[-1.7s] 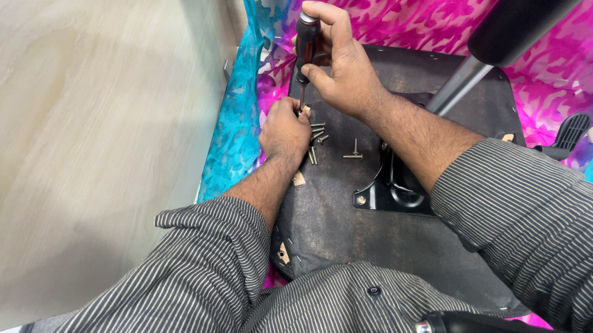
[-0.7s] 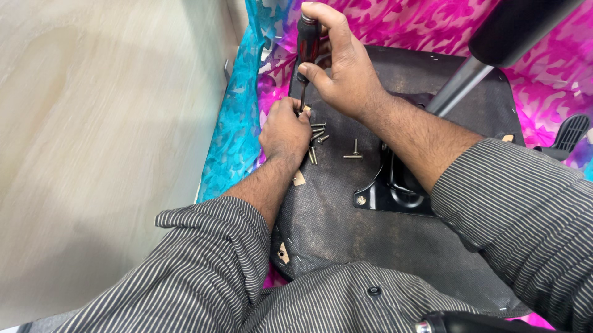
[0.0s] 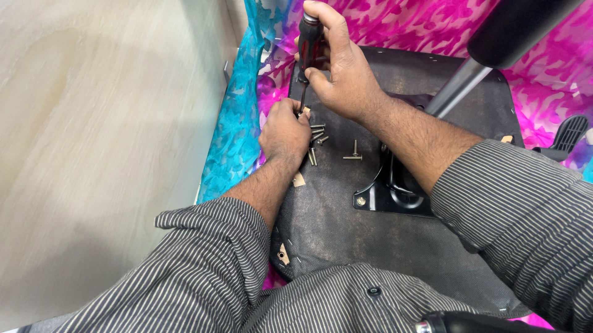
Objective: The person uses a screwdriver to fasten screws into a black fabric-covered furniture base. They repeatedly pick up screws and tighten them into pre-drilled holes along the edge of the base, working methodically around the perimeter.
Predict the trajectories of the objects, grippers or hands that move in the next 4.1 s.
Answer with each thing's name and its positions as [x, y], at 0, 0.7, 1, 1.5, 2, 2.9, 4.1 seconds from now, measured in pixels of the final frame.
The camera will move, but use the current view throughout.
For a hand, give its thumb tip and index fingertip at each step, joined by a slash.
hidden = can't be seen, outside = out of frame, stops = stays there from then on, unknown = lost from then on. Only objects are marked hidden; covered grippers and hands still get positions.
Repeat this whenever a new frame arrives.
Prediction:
left hand: [308, 114]/[298, 110] [307, 114]/[297, 110] [307, 114]/[297, 110] [307, 114]/[298, 111] [307, 113]/[297, 110] [298, 118]/[292, 99] [296, 118]/[294, 102]
right hand: [308, 71]/[315, 12] [306, 69]/[315, 8] [299, 73]/[307, 10] [304, 68]/[313, 6] [304, 69]/[315, 11] [306, 64]/[316, 7] [313, 57]/[325, 4]

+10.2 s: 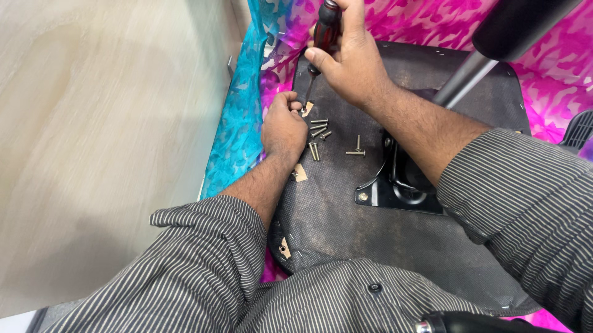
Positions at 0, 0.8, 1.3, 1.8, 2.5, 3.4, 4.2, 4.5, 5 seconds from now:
right hand: [313, 52]/[330, 6] [311, 51]/[323, 4] [307, 54]/[320, 2] [312, 53]/[328, 4] [319, 47]/[335, 6] [321, 48]/[334, 8] [320, 48]/[326, 4] [316, 51]/[318, 4] [316, 56]/[318, 9]

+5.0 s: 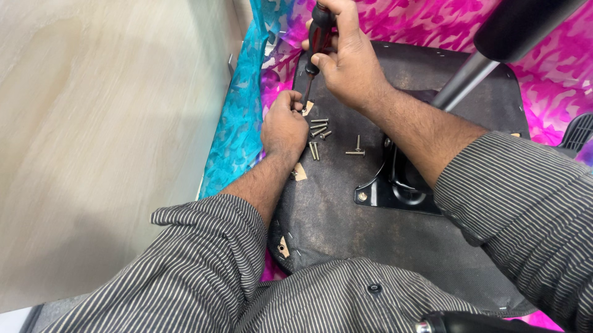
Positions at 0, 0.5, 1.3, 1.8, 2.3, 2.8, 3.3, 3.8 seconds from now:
black and red screwdriver: [317, 50] [324, 49] [325, 48] [336, 43] [343, 35] [342, 36] [329, 41] [323, 48]
right hand: [317, 55]/[320, 8] [312, 53]/[335, 1] [324, 51]/[337, 0] [335, 44]/outside [346, 34]/outside [347, 36]/outside [329, 45]/outside [321, 51]/outside

